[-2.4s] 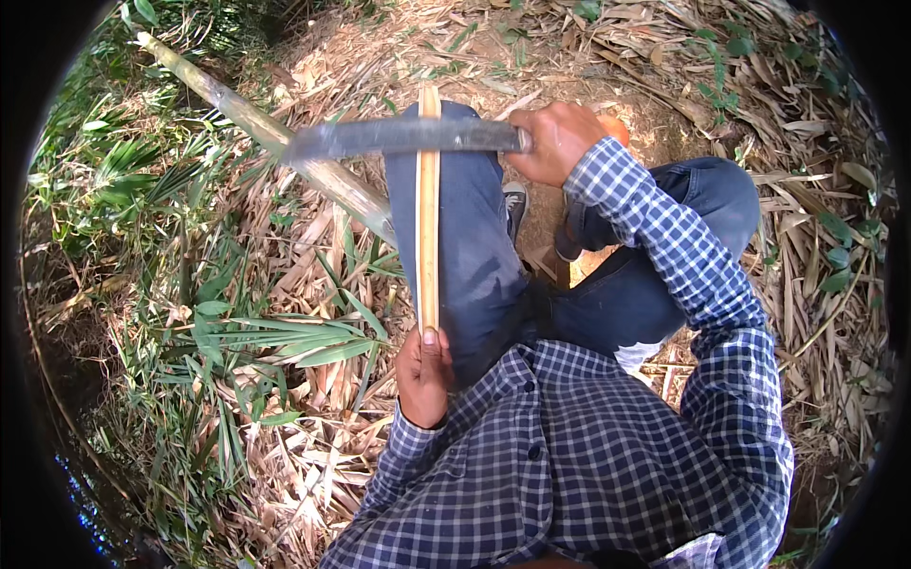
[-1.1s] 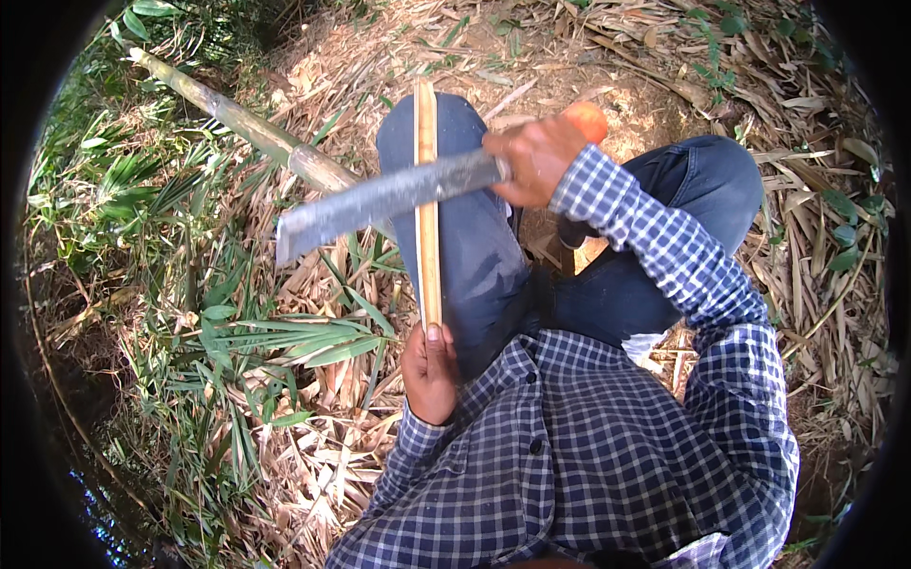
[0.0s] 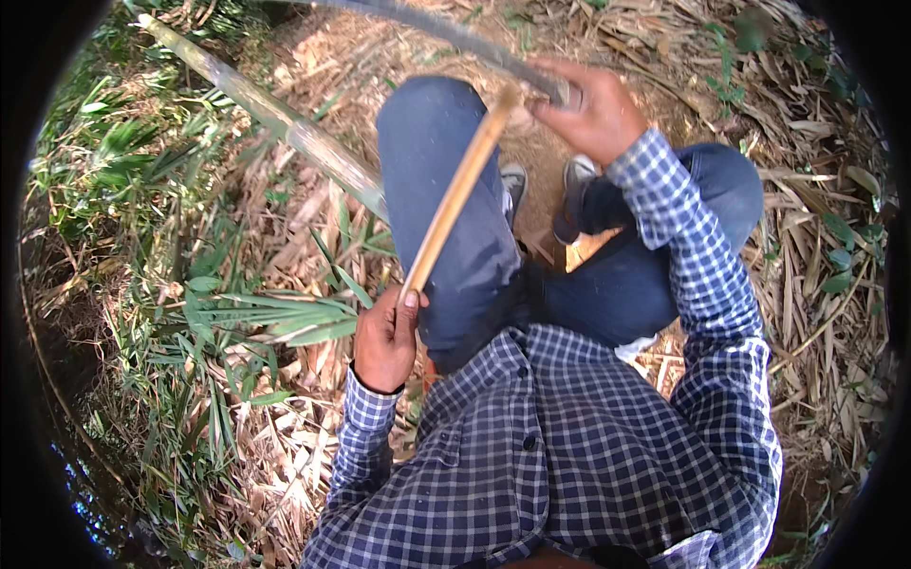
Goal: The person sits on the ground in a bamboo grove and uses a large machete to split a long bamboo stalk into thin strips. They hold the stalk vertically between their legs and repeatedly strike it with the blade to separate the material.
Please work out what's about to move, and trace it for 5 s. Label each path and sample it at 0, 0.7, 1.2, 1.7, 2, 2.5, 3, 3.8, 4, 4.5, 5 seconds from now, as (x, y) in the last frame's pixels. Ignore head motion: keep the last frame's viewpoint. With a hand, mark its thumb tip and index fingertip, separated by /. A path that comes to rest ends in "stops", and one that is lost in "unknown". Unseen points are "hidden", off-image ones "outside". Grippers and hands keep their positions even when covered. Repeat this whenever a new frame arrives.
machete with orange handle: (477, 46) (468, 106) (499, 144) (455, 119) (459, 187) (463, 95) (467, 155) (462, 201) (464, 89) (477, 91) (465, 149)
thin split bamboo strip: (455, 196) (365, 156) (472, 66) (411, 125) (438, 125) (434, 166) (427, 188) (428, 180) (428, 189) (422, 172) (431, 175)
left hand: (411, 292)/(421, 307) (115, 308)/(108, 269) (498, 221)/(503, 192) (423, 210)/(445, 212) (436, 221)/(457, 232) (423, 267)/(442, 285) (411, 292)/(428, 311) (417, 293)/(436, 286) (418, 301)/(437, 294) (411, 286)/(413, 254) (428, 284)/(421, 250)
right hand: (536, 105)/(539, 71) (500, 205)/(504, 207) (496, 199)/(493, 226) (501, 213)/(520, 203) (532, 202)/(547, 183) (545, 140)/(556, 131) (545, 156)/(549, 140) (536, 200)/(535, 180) (539, 139)/(544, 128) (560, 149)/(568, 134) (553, 181)/(562, 167)

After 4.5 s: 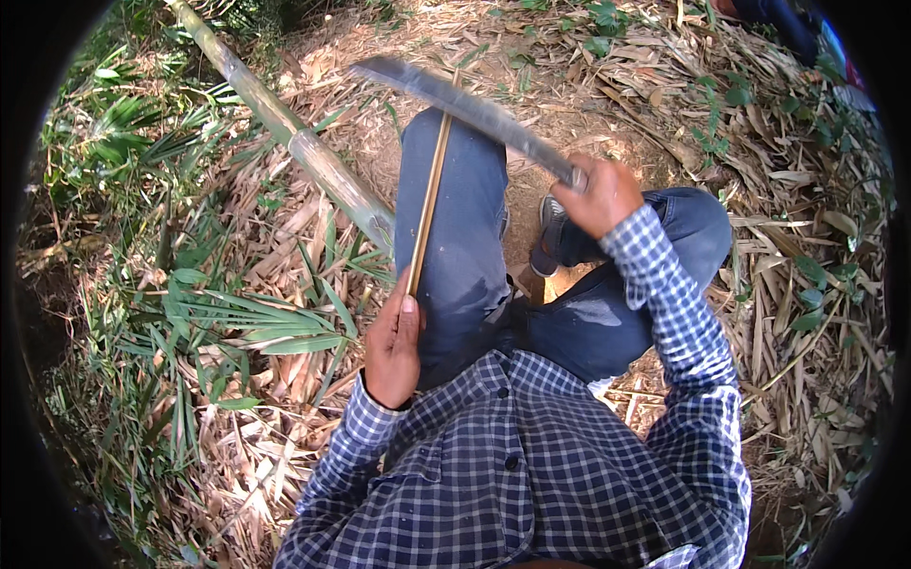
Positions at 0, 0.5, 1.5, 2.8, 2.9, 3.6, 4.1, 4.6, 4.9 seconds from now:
machete with orange handle: (491, 122) (472, 176) (495, 63) (518, 97) (521, 96) (542, 108) (542, 104) (560, 105) (556, 98)
thin split bamboo strip: (431, 192) (440, 196) (421, 176) (428, 129) (428, 126) (428, 135) (460, 101) outside outside
left hand: (408, 299)/(412, 269) (426, 299)/(420, 266) (397, 280)/(410, 263) (411, 216)/(426, 240) (411, 215)/(426, 239) (419, 220)/(434, 235) (434, 177)/(465, 180) (453, 86)/(449, 79) (481, 55)/(463, 42)
right hand: (560, 186)/(568, 173) (551, 215)/(560, 204) (531, 165)/(537, 155) (520, 163)/(531, 178) (522, 163)/(531, 177) (529, 151)/(534, 160) (526, 144)/(535, 156) (540, 132)/(545, 145) (536, 129)/(541, 141)

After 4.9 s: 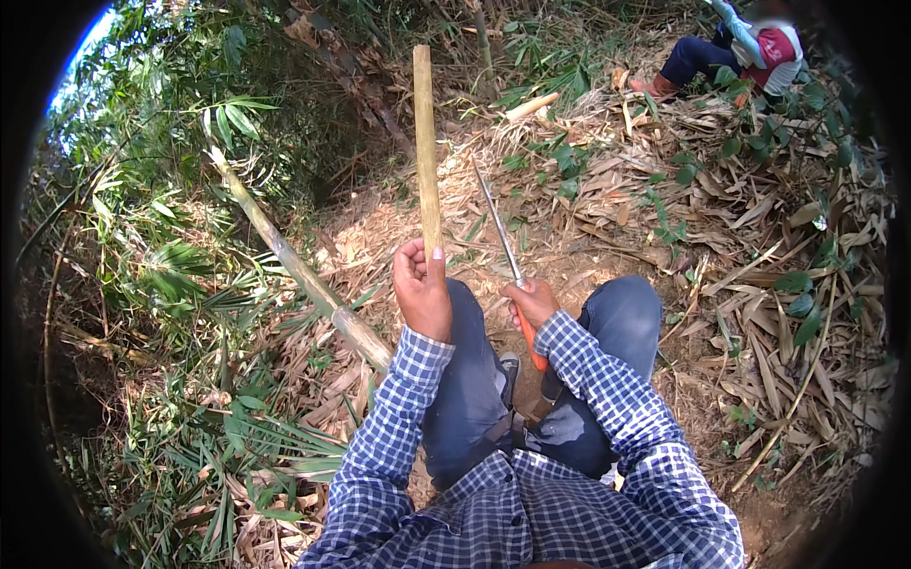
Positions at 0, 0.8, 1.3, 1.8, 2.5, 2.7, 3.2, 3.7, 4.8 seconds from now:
machete with orange handle: (511, 260) (495, 231) (458, 360) (461, 318) (467, 279) (448, 353) (454, 360) (465, 354) (465, 348)
thin split bamboo strip: (427, 156) (429, 234) (430, 319) (424, 346) (428, 359) (415, 362) (432, 370) (425, 367) (433, 371)
left hand: (437, 249)/(427, 242) (418, 297)/(441, 295) (425, 374)/(441, 380) (416, 412)/(432, 410) (420, 431)/(432, 426) (413, 406)/(431, 411) (416, 418)/(426, 441) (404, 435)/(412, 455) (422, 419)/(438, 440)
right hand: (501, 288)/(509, 296) (504, 289)/(514, 283) (509, 368)/(512, 348) (513, 337)/(517, 321) (512, 313)/(520, 303) (502, 379)/(509, 361) (507, 387)/(515, 370) (516, 370)/(518, 353) (521, 375)/(526, 360)

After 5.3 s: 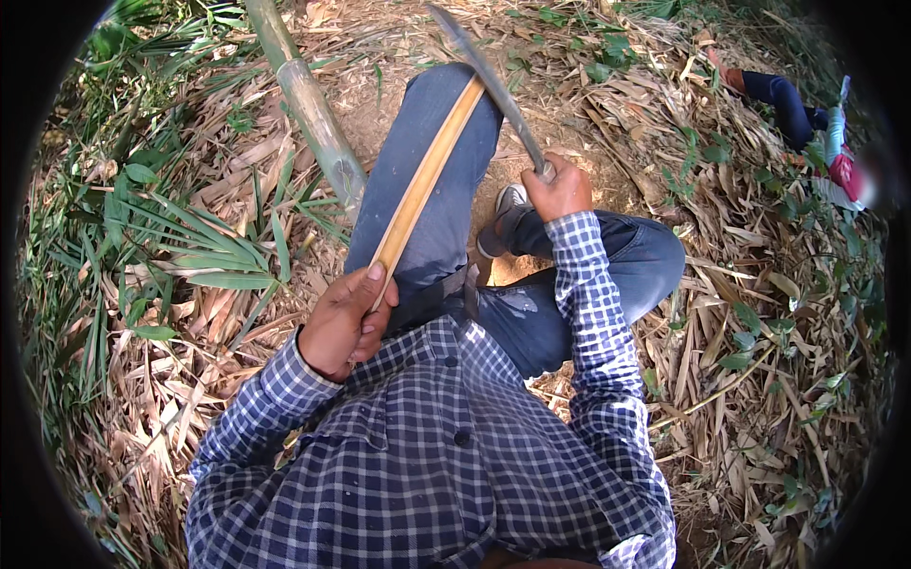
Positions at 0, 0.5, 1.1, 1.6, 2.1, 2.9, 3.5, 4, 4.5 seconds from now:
machete with orange handle: (510, 111) (537, 119) (558, 94) (585, 77) (451, 56) (479, 13) (442, 99) (459, 48) (520, 14)
thin split bamboo strip: (421, 185) (431, 167) (441, 179) (473, 179) (438, 141) (416, 169) (434, 186) (416, 234) (422, 213)
left hand: (372, 261)/(389, 301) (371, 249)/(384, 278) (384, 266)/(374, 274) (506, 147)/(507, 148) (471, 74)/(471, 106) (443, 106)/(440, 124) (470, 117)/(466, 127) (457, 120)/(454, 112) (456, 146)/(449, 113)
right hand: (529, 171)/(540, 163) (512, 187)/(513, 192) (510, 134)/(506, 138) (531, 149)/(532, 151) (550, 89)/(583, 78) (562, 85)/(590, 75) (527, 117)/(563, 99) (535, 91)/(563, 81) (556, 76)/(570, 77)

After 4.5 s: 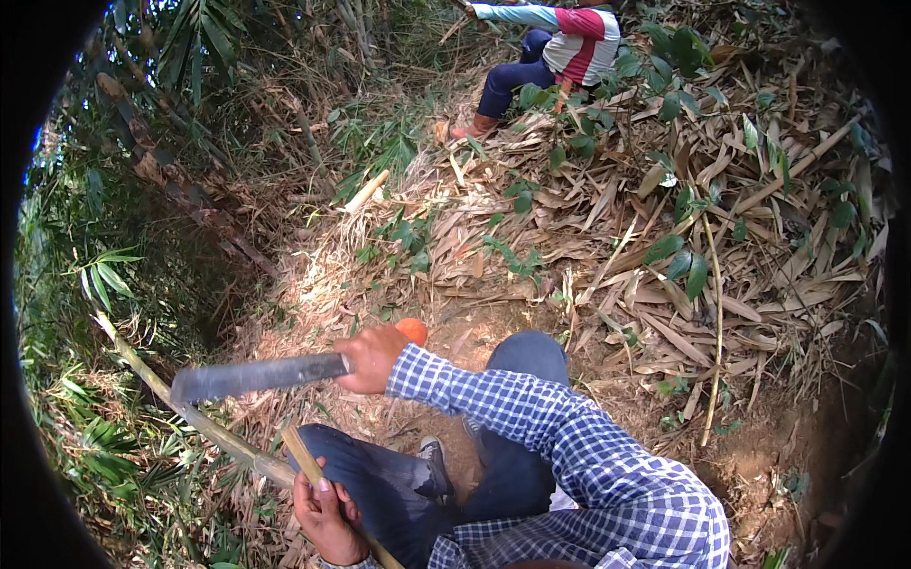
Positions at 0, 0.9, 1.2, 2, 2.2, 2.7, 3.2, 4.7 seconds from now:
machete with orange handle: (296, 371) (291, 434) (285, 441) (295, 446) (292, 450) (297, 447) (278, 340) (288, 374)
thin split bamboo strip: (342, 509) (326, 492) (324, 502) (317, 501) (323, 500) (330, 495) (326, 498) (336, 504)
left hand: (320, 476)/(313, 460) (292, 447)/(299, 443) (294, 463)/(284, 439) (290, 466)/(289, 456) (302, 464)/(300, 454) (311, 456)/(307, 446) (308, 465)/(286, 444) (312, 467)/(320, 455)
right hand: (343, 377)/(352, 364) (337, 419)/(344, 400) (335, 416)/(339, 398) (342, 431)/(343, 413) (338, 427)/(344, 409) (348, 418)/(344, 398) (351, 364)/(350, 347) (345, 384)/(351, 369)

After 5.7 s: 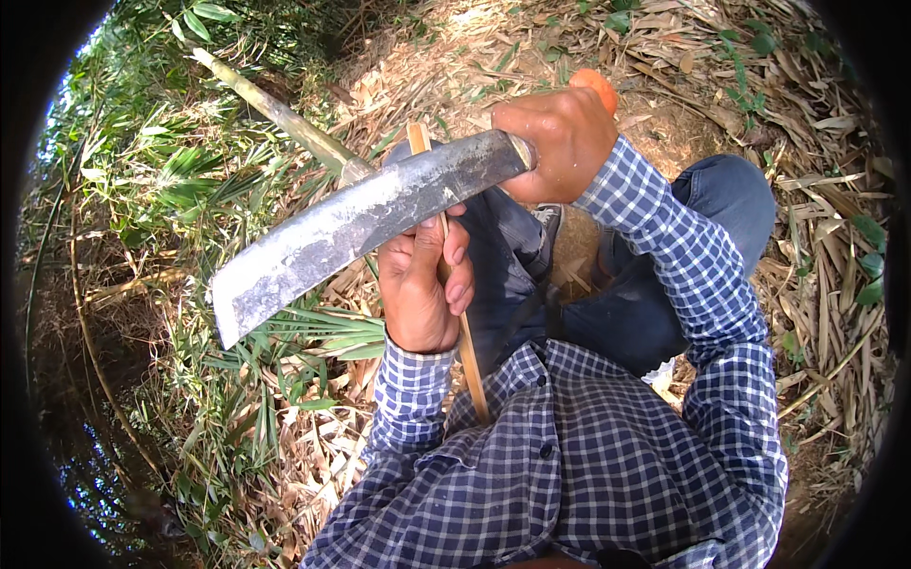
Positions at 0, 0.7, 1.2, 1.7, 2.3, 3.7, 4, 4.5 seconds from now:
machete with orange handle: (424, 185) (431, 176) (433, 197) (425, 197) (425, 214) (440, 242) (457, 95) (444, 201)
left hand: (425, 208)/(454, 204) (417, 213)/(446, 209) (443, 211)/(453, 202) (440, 215)/(455, 205) (433, 229)/(452, 218) (428, 241)/(447, 226) (407, 240)/(437, 242) (430, 224)/(451, 221)
right hand: (498, 158)/(514, 133) (515, 142)/(525, 117) (506, 175)/(513, 150) (509, 172)/(522, 149) (506, 187)/(521, 161) (504, 209)/(516, 186) (533, 129)/(544, 107) (521, 159)/(535, 141)

